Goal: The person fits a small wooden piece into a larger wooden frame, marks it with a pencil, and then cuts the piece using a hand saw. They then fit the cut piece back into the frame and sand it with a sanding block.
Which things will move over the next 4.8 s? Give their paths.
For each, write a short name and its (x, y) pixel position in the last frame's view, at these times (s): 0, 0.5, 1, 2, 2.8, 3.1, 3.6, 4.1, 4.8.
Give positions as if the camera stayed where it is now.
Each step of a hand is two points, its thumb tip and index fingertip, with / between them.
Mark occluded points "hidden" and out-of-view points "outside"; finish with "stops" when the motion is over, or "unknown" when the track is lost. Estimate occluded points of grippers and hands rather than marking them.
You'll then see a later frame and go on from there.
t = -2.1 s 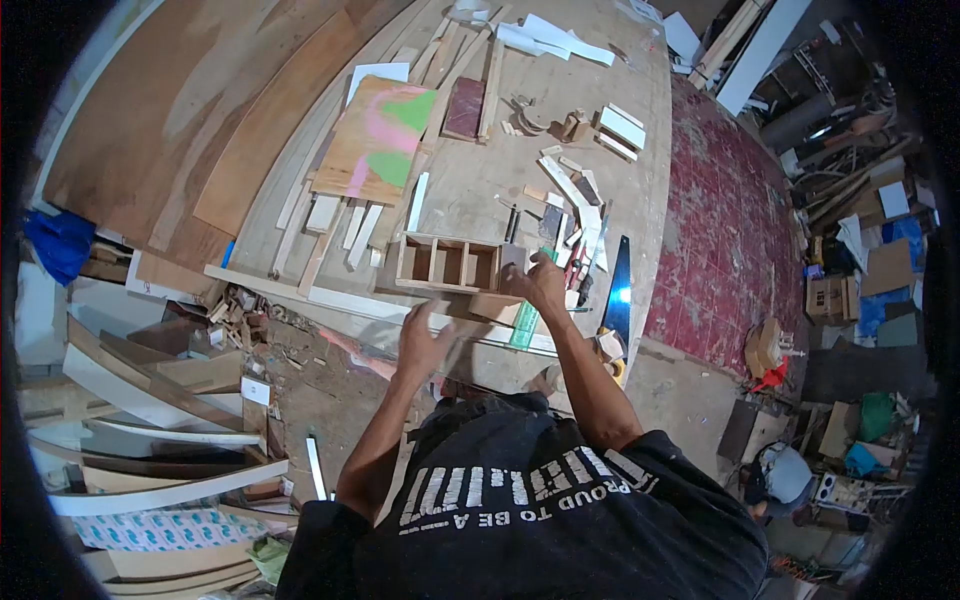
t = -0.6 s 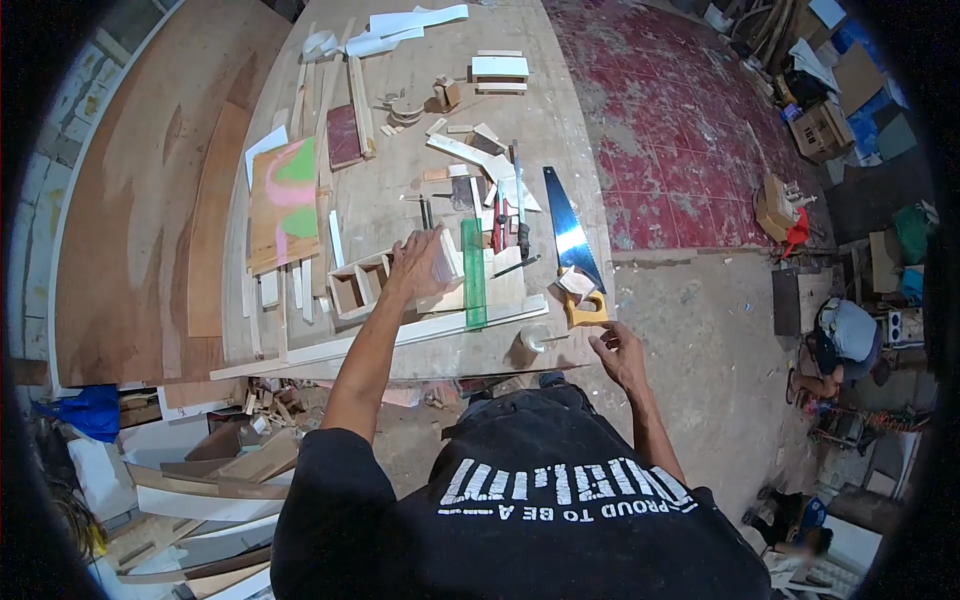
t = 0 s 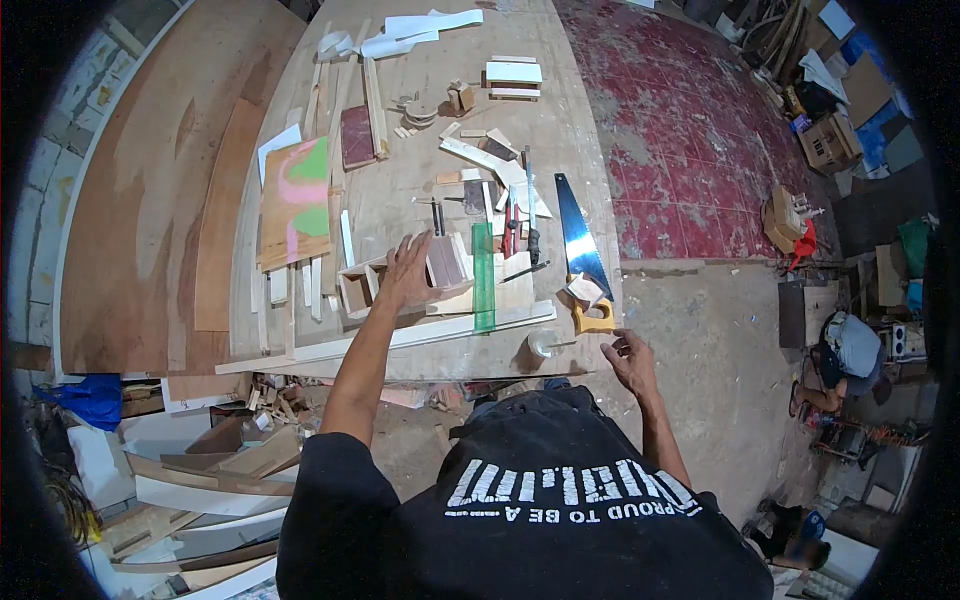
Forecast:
wooden frame with compartments: (399, 277) (399, 277) (399, 277) (399, 277) (399, 277) (399, 277) (406, 276) (414, 254) (410, 264)
small wooden drawer with mauve front: (454, 259) (454, 259) (454, 259) (454, 259) (454, 259) (454, 259) (461, 290) (458, 295) (463, 288)
small wooden drawer with mauve front: (441, 262) (441, 262) (441, 262) (441, 262) (441, 262) (441, 262) (447, 289) stops
left hand: (438, 295)/(428, 229) (440, 294)/(430, 228) (436, 296)/(421, 230) (373, 347)/(368, 345) (408, 391)/(402, 386) (356, 309)/(340, 311) (350, 275)/(333, 267) (366, 239)/(347, 219) (374, 263)/(350, 251)
right hand: (604, 348)/(614, 333) (600, 353)/(611, 337) (593, 341)/(605, 323) (574, 311)/(582, 290) (472, 301)/(440, 245) (472, 323)/(444, 264) (473, 319)/(466, 260) (476, 302)/(469, 265) (457, 315)/(465, 257)

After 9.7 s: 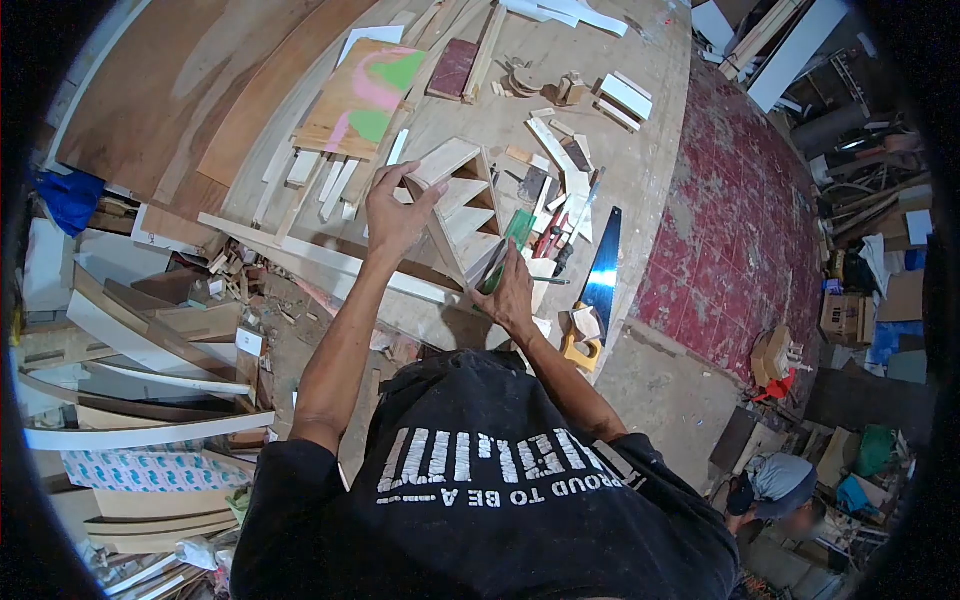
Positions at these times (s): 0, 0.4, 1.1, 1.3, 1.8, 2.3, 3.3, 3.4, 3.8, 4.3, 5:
wooden frame with compartments: (459, 211) (458, 213) (462, 213) (461, 213) (463, 212) (462, 212) (429, 215) (429, 214) (428, 211) (425, 220) (419, 226)
small wooden drawer with mauve front: (490, 265) (491, 267) (492, 276) (496, 279) (492, 275) (492, 266) (484, 257) (485, 257) (484, 258) (527, 229) (456, 165)
right hand: (472, 291)/(516, 241) (472, 290)/(514, 242) (479, 296)/(519, 247) (486, 302)/(527, 251) (480, 297)/(522, 248) (470, 292)/(514, 241) (471, 286)/(499, 228) (472, 287)/(498, 228) (481, 290)/(508, 230) (514, 252)/(535, 207) (452, 186)/(453, 145)

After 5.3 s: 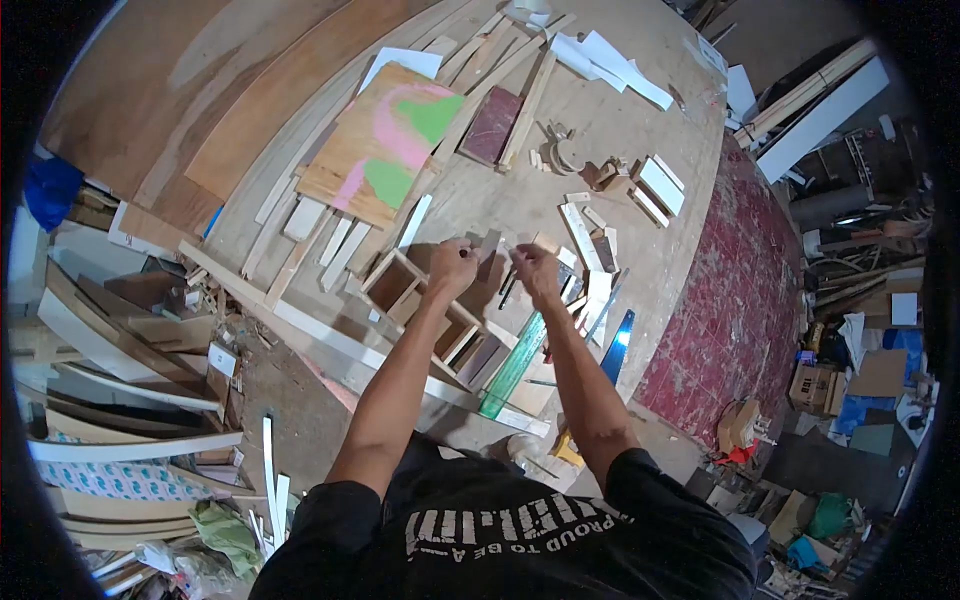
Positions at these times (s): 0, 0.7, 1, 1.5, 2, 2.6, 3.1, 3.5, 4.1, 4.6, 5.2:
small wooden drawer with mauve front: (477, 358) (477, 358) (477, 358) (477, 358) (481, 355) (477, 353) (477, 352) (476, 350) (477, 353) (474, 351) (524, 414)
left hand: (476, 250)/(468, 245) (490, 252)/(483, 243) (488, 254)/(486, 240) (481, 252)/(473, 246) (476, 363)/(471, 355) (476, 363)/(470, 351) (470, 360)/(471, 350) (466, 360)/(472, 349) (472, 363)/(478, 352) (473, 363)/(475, 347) (521, 442)/(512, 411)
right hand: (509, 254)/(516, 250) (497, 249)/(499, 245) (497, 254)/(497, 250) (512, 279)/(513, 269) (531, 382)/(530, 373) (532, 379)/(532, 369) (547, 397)/(543, 390) (543, 402)/(539, 395) (545, 412)/(544, 404) (545, 410)/(543, 399) (540, 439)/(558, 400)

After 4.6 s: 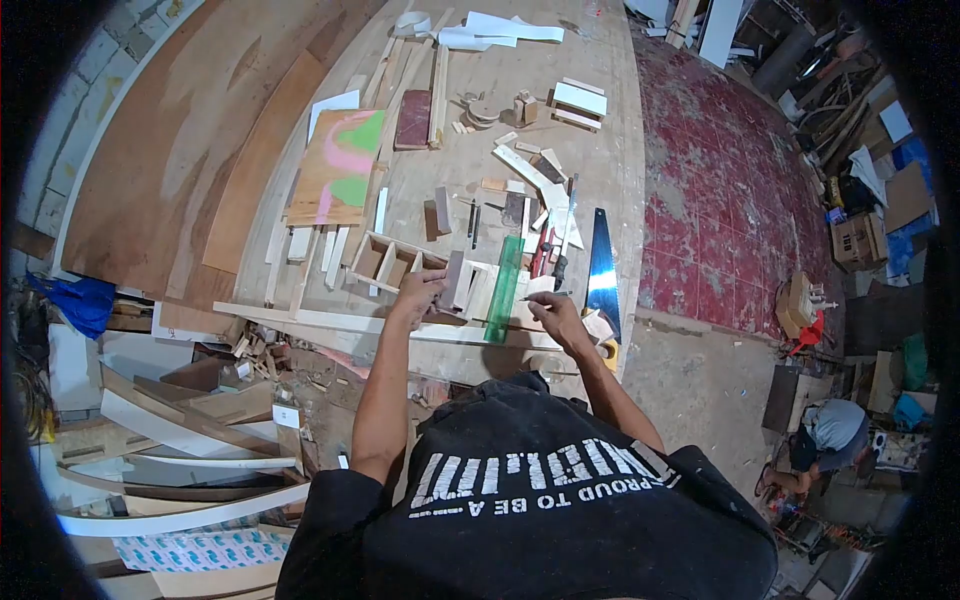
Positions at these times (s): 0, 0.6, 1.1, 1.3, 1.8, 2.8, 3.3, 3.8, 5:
small wooden drawer with mauve front: (451, 280) (476, 287) (488, 302) (521, 302) (559, 322) (571, 359) (561, 360) (548, 355) (536, 352)
left hand: (447, 284)/(449, 275) (467, 300)/(459, 283) (483, 325)/(470, 298) (511, 335)/(506, 307) (551, 355)/(529, 297) (553, 386)/(553, 348) (544, 384)/(541, 350) (527, 379)/(522, 344) (525, 371)/(514, 326)
right hand: (530, 307)/(531, 302) (488, 296)/(494, 260) (505, 326)/(512, 280) (528, 324)/(543, 277) (591, 339)/(584, 296) (592, 387)/(590, 352) (582, 387)/(580, 353) unknown

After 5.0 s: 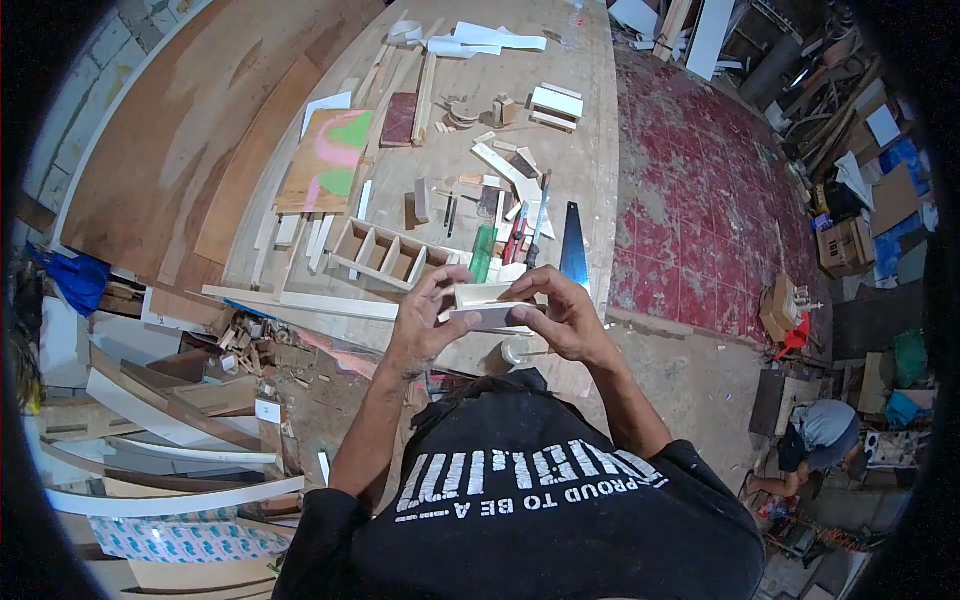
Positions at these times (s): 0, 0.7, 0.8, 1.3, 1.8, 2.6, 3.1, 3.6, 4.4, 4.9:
small wooden drawer with mauve front: (492, 306) (499, 306) (498, 306) (488, 318) (484, 325) (478, 323) (471, 325) (471, 329) (433, 263) (433, 269)
left hand: (477, 316)/(468, 274) (475, 333)/(443, 301) (476, 332)/(444, 299) (484, 344)/(481, 324) (479, 343)/(477, 335) (475, 333)/(470, 315) (464, 325)/(454, 303) (480, 332)/(478, 316) (429, 264)/(429, 258) (426, 271)/(426, 263)
right hand: (516, 313)/(513, 292) (528, 332)/(539, 295) (529, 331)/(539, 297) (516, 337)/(525, 302) (501, 334)/(515, 295) (496, 325)/(514, 295) (487, 300)/(500, 301) (494, 307)/(504, 310) (511, 294)/(516, 287) (517, 298)/(520, 295)

